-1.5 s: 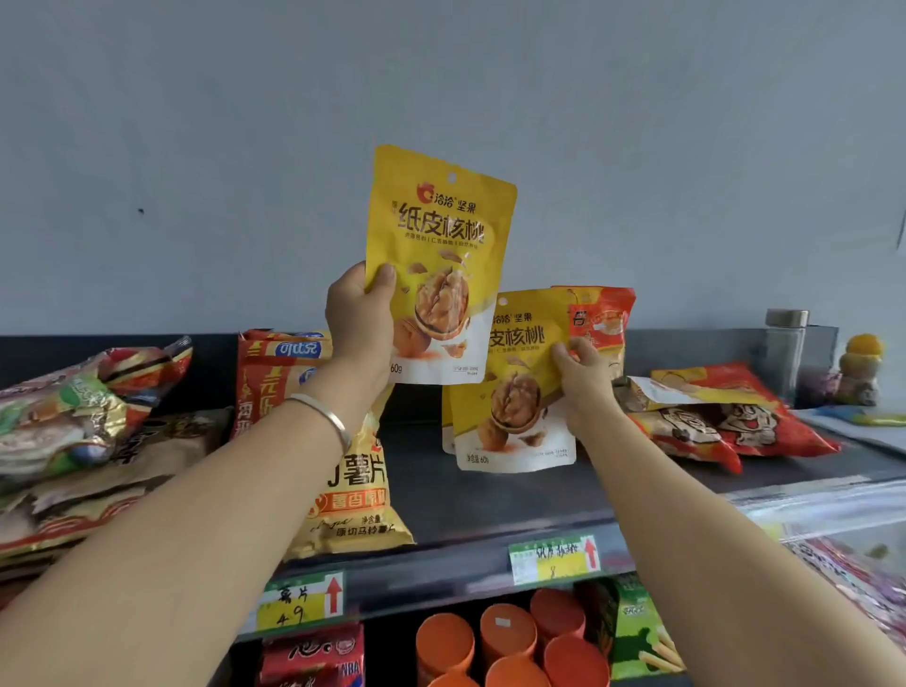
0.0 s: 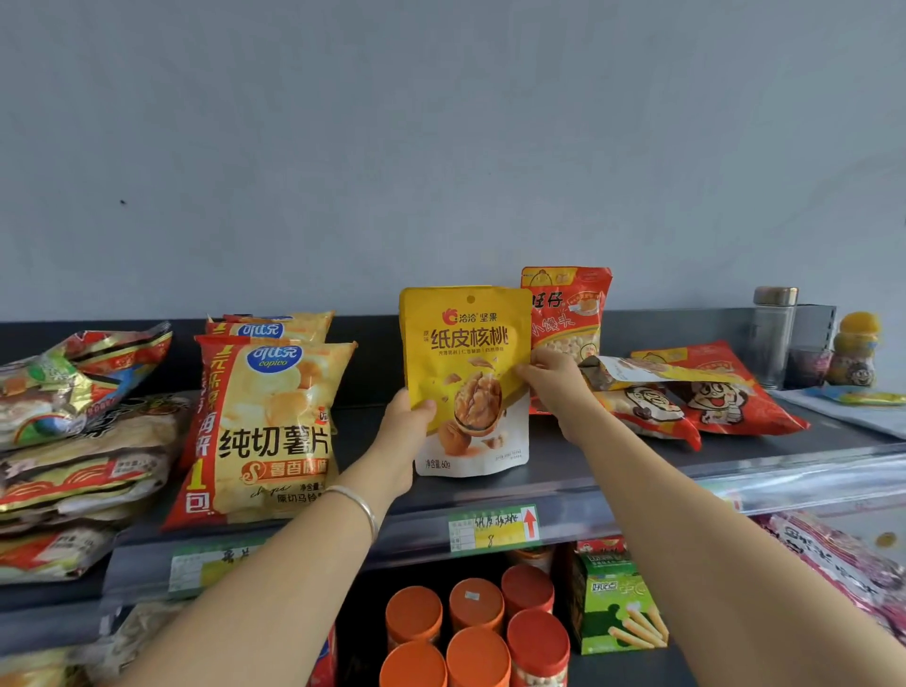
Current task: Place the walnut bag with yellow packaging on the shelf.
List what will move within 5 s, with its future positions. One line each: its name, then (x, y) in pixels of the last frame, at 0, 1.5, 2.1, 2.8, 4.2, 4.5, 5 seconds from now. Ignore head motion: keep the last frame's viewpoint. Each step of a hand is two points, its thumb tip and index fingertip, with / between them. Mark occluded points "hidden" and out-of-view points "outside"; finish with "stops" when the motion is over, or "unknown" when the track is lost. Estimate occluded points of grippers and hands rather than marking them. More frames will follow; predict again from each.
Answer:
yellow walnut bag: (665, 373) (665, 373) (665, 373) (665, 373) (655, 368) (664, 369) (684, 319)
left hand: (431, 396)/(436, 386) (399, 348)/(404, 352) (413, 362)/(394, 341) (429, 344)/(427, 328) (629, 373)/(632, 348) (635, 382)/(635, 363) (623, 358)/(620, 325)
right hand: (518, 368)/(517, 372) (534, 345)/(523, 361) (527, 357)/(524, 356) (543, 335)/(541, 339) (688, 369)/(689, 387) (678, 377)/(678, 389) (702, 335)/(692, 338)

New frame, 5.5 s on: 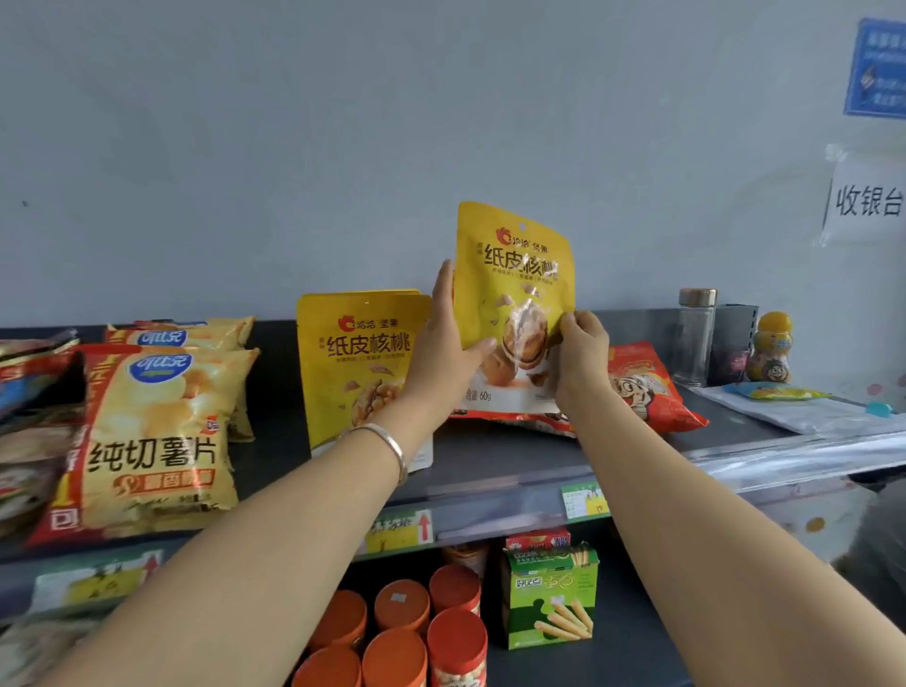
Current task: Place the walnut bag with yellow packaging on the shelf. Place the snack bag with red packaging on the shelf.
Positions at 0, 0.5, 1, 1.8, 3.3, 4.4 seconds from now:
yellow walnut bag: (515, 309) (379, 396) (355, 401) (364, 397) stops
red snack bag with cow cartoon: (510, 421) (510, 421) (510, 421) (510, 421) (519, 399) (526, 344)
left hand: (489, 336)/(446, 258) (331, 409)/(313, 377) (297, 417)/(296, 442) (348, 399)/(341, 373) (508, 397)/(448, 384) (504, 398)/(481, 360)
right hand: (565, 322)/(559, 330) (441, 400)/(432, 388) (413, 413)/(408, 400) (457, 391)/(455, 371) (511, 376)/(522, 391) (535, 350)/(539, 347)

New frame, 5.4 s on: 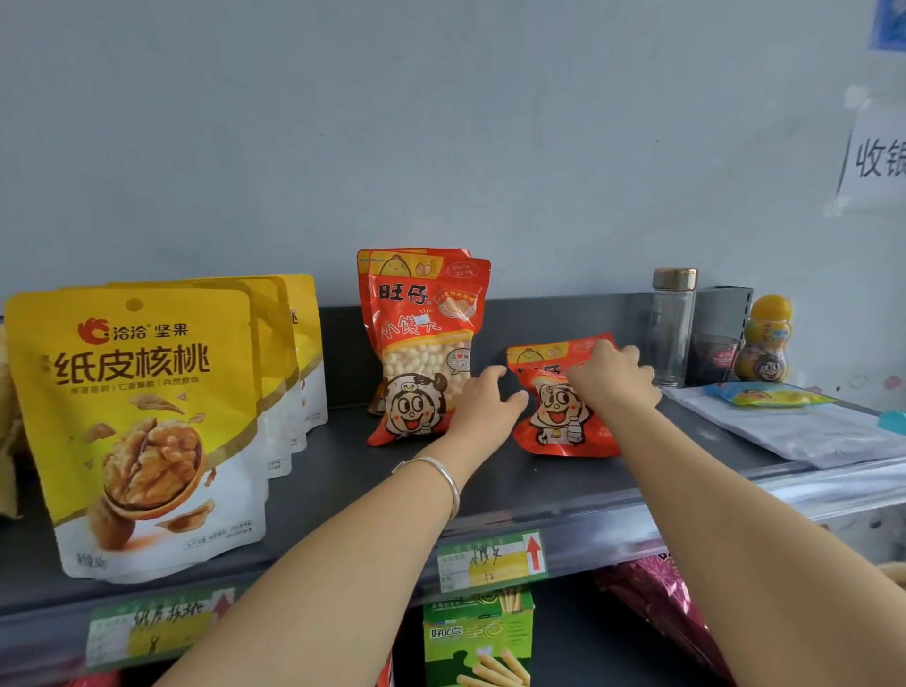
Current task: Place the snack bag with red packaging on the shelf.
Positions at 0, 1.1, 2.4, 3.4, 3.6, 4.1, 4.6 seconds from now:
red snack bag with cow cartoon: (566, 398) (471, 347) (437, 362) (446, 368) (442, 368) (436, 367) (437, 375)
left hand: (524, 388)/(502, 364) (478, 362)/(450, 344) (390, 365)/(411, 366) (402, 382)/(414, 394) (386, 383)/(400, 406) (449, 407)/(378, 349) (443, 401)/(381, 351)
right hand: (583, 372)/(598, 360) (509, 336)/(510, 354) (474, 343)/(479, 355) (516, 367)/(497, 372) (515, 364)/(497, 370) (510, 356)/(494, 371) (488, 353)/(493, 365)

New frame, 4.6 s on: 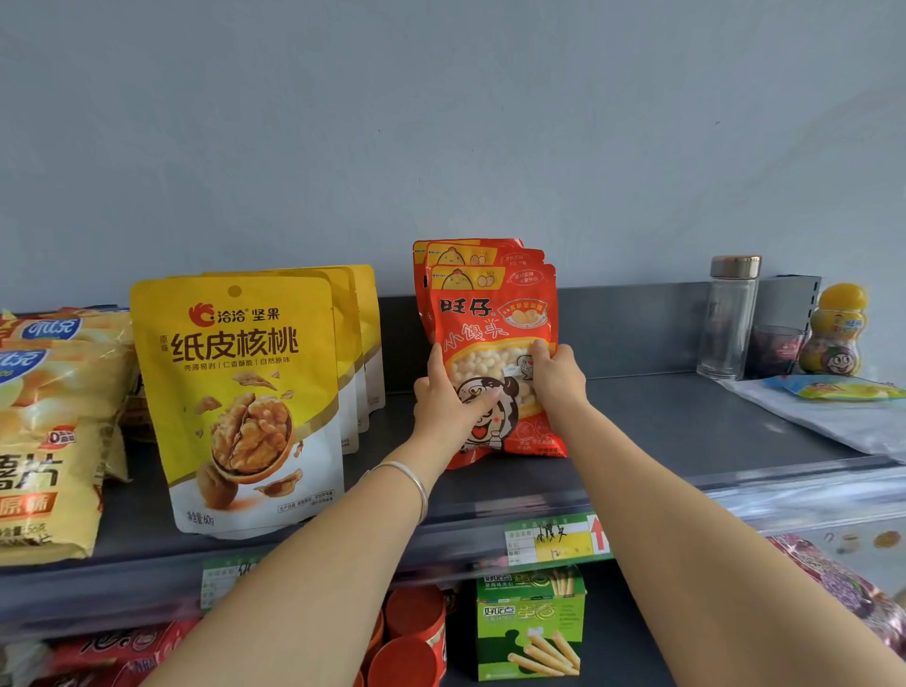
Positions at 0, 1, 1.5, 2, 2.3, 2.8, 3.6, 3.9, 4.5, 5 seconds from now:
red snack bag with cow cartoon: (495, 361) (470, 363) (470, 363) hidden hidden hidden hidden hidden hidden hidden
left hand: (500, 386)/(438, 338) (466, 315)/(459, 291) outside outside outside unknown
right hand: (541, 341)/(544, 353) (519, 306)/(527, 291) (174, 173)/(193, 145) outside outside outside outside outside outside outside

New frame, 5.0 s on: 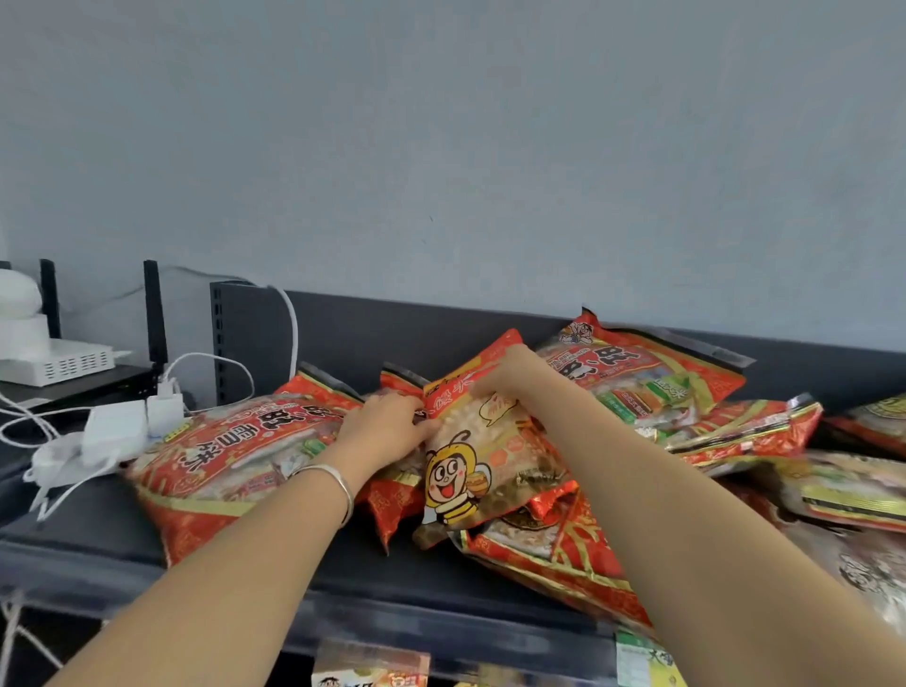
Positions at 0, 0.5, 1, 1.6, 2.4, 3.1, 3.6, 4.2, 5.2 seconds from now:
red snack bag with bee cartoon: (484, 439) (477, 344) (475, 309) outside outside outside outside outside outside
left hand: (441, 417)/(424, 409) (462, 351)/(459, 352) (466, 304)/(452, 313) outside outside outside outside outside outside
right hand: (472, 391)/(510, 360) (486, 302)/(510, 288) (488, 320)/(497, 326) outside outside outside outside outside outside

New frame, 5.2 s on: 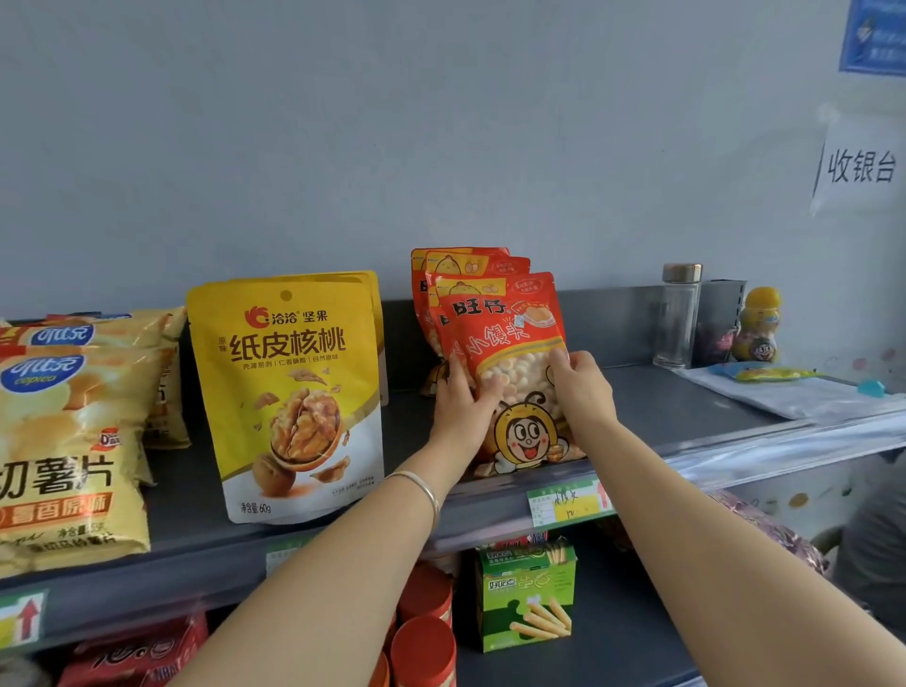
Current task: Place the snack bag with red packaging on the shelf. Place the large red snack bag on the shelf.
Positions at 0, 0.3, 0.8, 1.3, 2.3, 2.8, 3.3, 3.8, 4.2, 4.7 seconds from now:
left hand: (512, 360)/(471, 342) (487, 344)/(473, 334) (485, 331)/(468, 339) (489, 293)/(472, 276) outside unknown
right hand: (560, 347)/(556, 363) (553, 336)/(555, 355) (538, 334)/(539, 362) (537, 289)/(539, 293) outside outside unknown

